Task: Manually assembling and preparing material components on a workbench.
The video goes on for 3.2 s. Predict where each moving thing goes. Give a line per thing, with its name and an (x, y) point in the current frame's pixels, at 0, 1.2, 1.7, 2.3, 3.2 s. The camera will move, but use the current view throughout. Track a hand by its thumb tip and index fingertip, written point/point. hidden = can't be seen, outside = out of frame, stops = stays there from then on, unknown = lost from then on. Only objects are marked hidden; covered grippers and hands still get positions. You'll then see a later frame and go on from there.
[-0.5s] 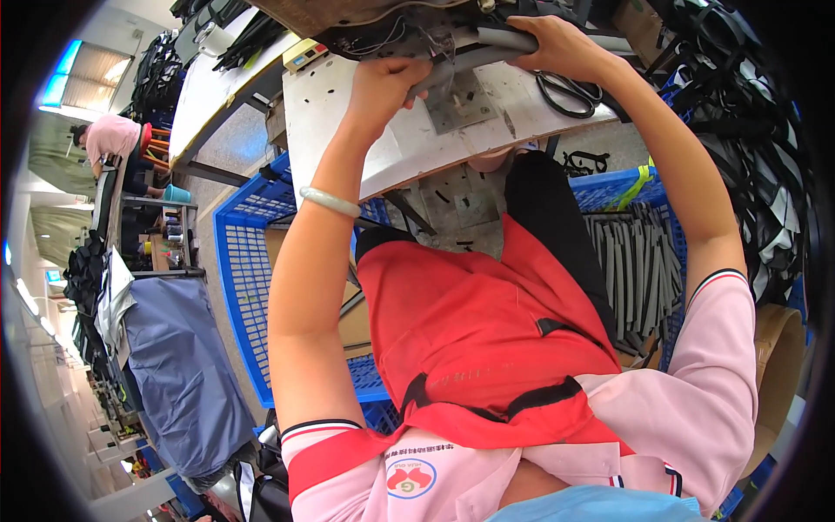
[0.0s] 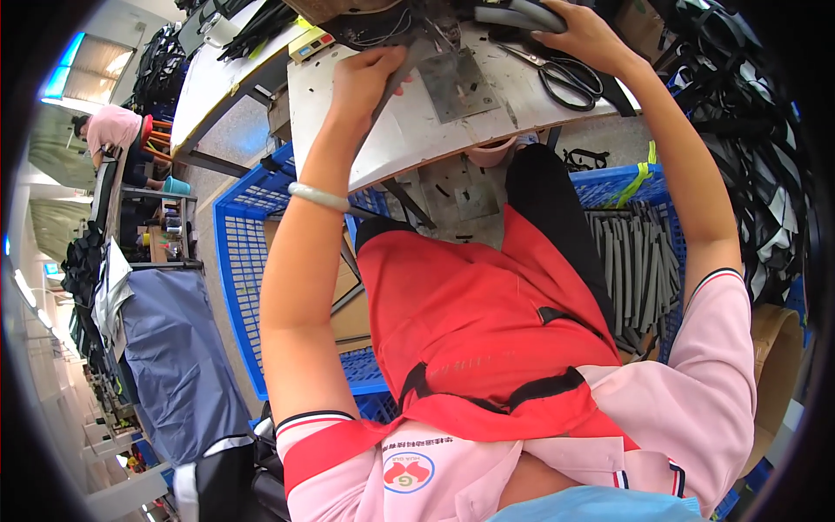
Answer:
grey strip with black webbing: (398, 76) (482, 78) (464, 66) (507, 78) (403, 110)
bunch of grey strips: (528, 16) (547, 56) (533, 43) (572, 58) (556, 42)
left hand: (406, 56)/(410, 61) (447, 86)/(442, 86) (437, 69)/(434, 70) (459, 87)/(460, 90) (427, 69)/(427, 72)
right hand: (539, 45)/(532, 11) (546, 81)/(536, 31) (533, 67)/(523, 17) (570, 77)/(566, 39) (542, 68)/(542, 26)

